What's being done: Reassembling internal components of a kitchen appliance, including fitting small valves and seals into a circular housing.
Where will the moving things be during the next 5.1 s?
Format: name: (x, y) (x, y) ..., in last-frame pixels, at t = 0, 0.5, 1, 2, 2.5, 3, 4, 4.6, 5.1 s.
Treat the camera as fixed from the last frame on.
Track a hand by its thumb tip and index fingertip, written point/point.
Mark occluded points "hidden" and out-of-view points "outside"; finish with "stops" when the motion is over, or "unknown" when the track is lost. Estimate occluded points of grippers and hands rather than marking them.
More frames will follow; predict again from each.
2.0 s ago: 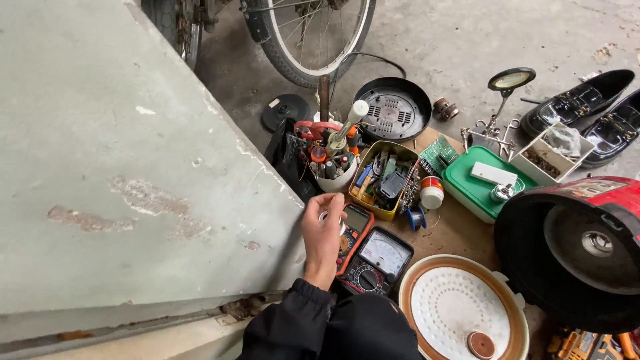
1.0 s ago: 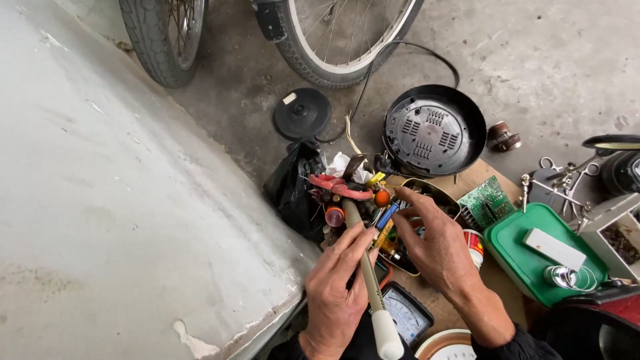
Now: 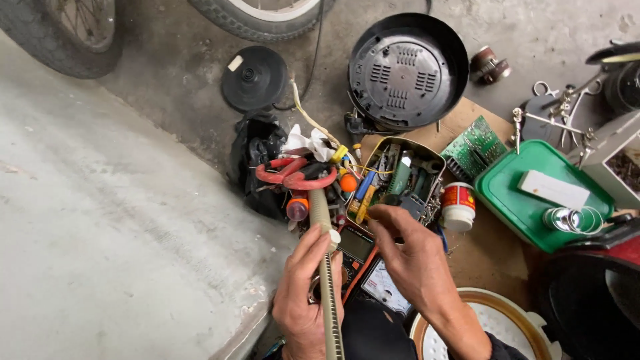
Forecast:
round metal thermostat: (316, 290) (314, 289) (313, 287) (328, 278) outside outside (570, 330) outside outside
left hand: (341, 258)/(327, 239) (335, 253)/(318, 242) (340, 259)/(321, 246) (362, 256)/(314, 209) outside outside (620, 326)/(588, 297) (465, 356)/(463, 326) outside
right hand: (373, 230)/(371, 212) (347, 229)/(351, 215) (342, 237)/(345, 219) unknown

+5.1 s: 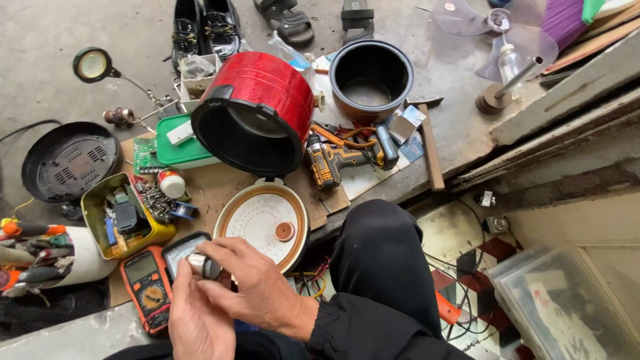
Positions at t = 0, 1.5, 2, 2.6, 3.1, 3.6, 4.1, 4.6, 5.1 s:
round metal thermostat: (204, 265) (206, 273) (206, 274) (203, 278) (198, 259) (215, 255) (227, 240) (213, 273) (204, 283)
orange-handled needle-nose pliers: (350, 136) (350, 136) (350, 136) (350, 136) (350, 136) (358, 136) (402, 122) (300, 260) (285, 273)
left hand: (181, 266)/(195, 257) (216, 287)/(192, 255) (226, 279)/(188, 261) (224, 278)/(186, 264) (210, 269)/(191, 246) (215, 262)/(211, 239) (210, 247)/(218, 222) (190, 290)/(204, 251) (182, 301)/(189, 261)
right hand: (205, 285)/(200, 244) (220, 282)/(212, 247) (230, 265)/(210, 247) (227, 263)/(214, 253) (274, 247)/(266, 212) (367, 144)/(363, 131) (401, 138)/(402, 117) (302, 278)/(294, 285) (289, 295)/(282, 299)

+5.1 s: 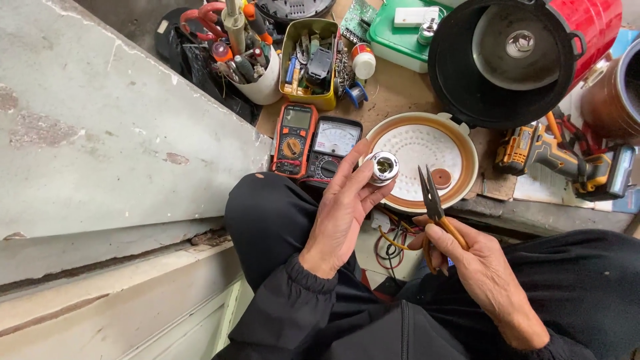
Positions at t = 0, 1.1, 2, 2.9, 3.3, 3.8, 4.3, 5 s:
round metal thermostat: (383, 167) (384, 170) (385, 172) (384, 169) (386, 168) (385, 168) (390, 169) (400, 171)
left hand: (368, 169)/(373, 141) (369, 171)/(380, 152) (370, 171)/(382, 151) (371, 169)/(382, 149) (378, 172)/(384, 146) (379, 174)/(375, 145) (382, 173)/(379, 149) (390, 176)/(392, 157)

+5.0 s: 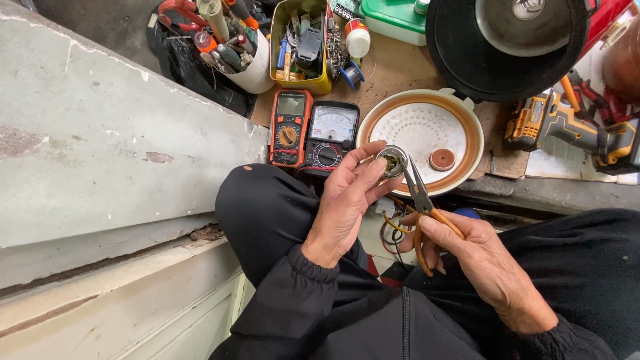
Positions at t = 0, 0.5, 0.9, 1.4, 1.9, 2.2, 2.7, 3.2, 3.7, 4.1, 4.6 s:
right hand: (427, 220)/(404, 227) (430, 218)/(407, 231) (430, 217)/(408, 231) (425, 215)/(409, 234) (424, 213)/(410, 235) (424, 217)/(414, 240) (425, 218)/(400, 226) (424, 215)/(401, 226) (424, 214)/(400, 223) stops

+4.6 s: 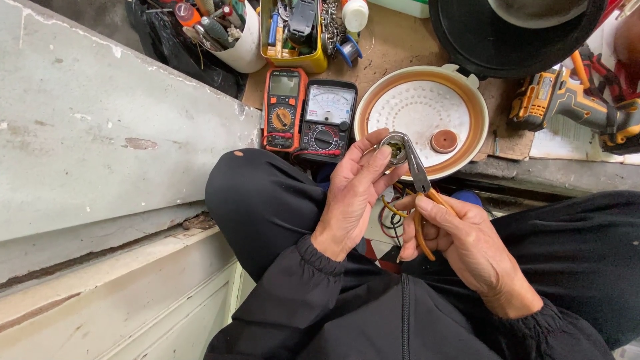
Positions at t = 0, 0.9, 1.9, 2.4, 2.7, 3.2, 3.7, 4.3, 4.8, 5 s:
round metal thermostat: (396, 148) (396, 149) (397, 149) (396, 149) (396, 150) (394, 150) (393, 149) (395, 149) (405, 164) (406, 170)
orange-handled needle-nose pliers: (421, 182) (422, 183) (422, 182) (422, 183) (422, 182) (423, 182) (429, 188) (454, 191) (447, 201) (451, 203)
left hand: (384, 154)/(388, 134) (385, 154)/(388, 134) (387, 156)/(390, 135) (385, 156)/(389, 134) (386, 157)/(389, 135) (387, 154)/(386, 134) (386, 158)/(383, 129) (380, 147)/(394, 124) (397, 162)/(406, 116) (399, 164)/(413, 131)
right hand: (425, 199)/(398, 208) (425, 199)/(398, 206) (424, 197)/(401, 214) (424, 197)/(400, 211) (424, 198)/(399, 210) (431, 194)/(411, 214) (431, 207)/(407, 211) (457, 212)/(432, 214) (456, 225)/(435, 236) (463, 222)/(436, 238)

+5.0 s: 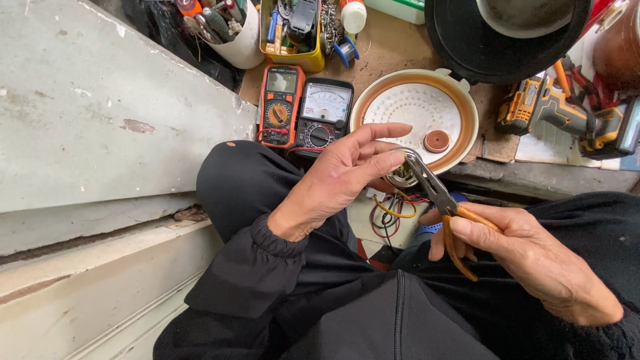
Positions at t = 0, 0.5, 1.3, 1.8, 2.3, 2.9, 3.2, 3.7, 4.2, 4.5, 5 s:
round metal thermostat: (404, 168) (403, 182) (401, 157) stops
orange-handled needle-nose pliers: (445, 203) (451, 213) (439, 197) (436, 197) (436, 195) (434, 199) (435, 200) (435, 200) (436, 199) (435, 197) (434, 194)
left hand: (398, 161)/(411, 130) (400, 170)/(423, 139) (387, 169)/(402, 135) (388, 171)/(401, 143) (386, 167)/(401, 145) (387, 167)/(401, 142) (389, 166)/(400, 137) stops
right hand: (456, 221)/(429, 237) (464, 229)/(441, 250) (448, 214)/(425, 230) (445, 214)/(413, 217) (447, 216)/(415, 220) (444, 221)/(412, 225) (443, 219)/(415, 225) (443, 218)/(415, 227) (442, 215)/(416, 227) (441, 213)/(417, 228) (437, 209)/(419, 228)

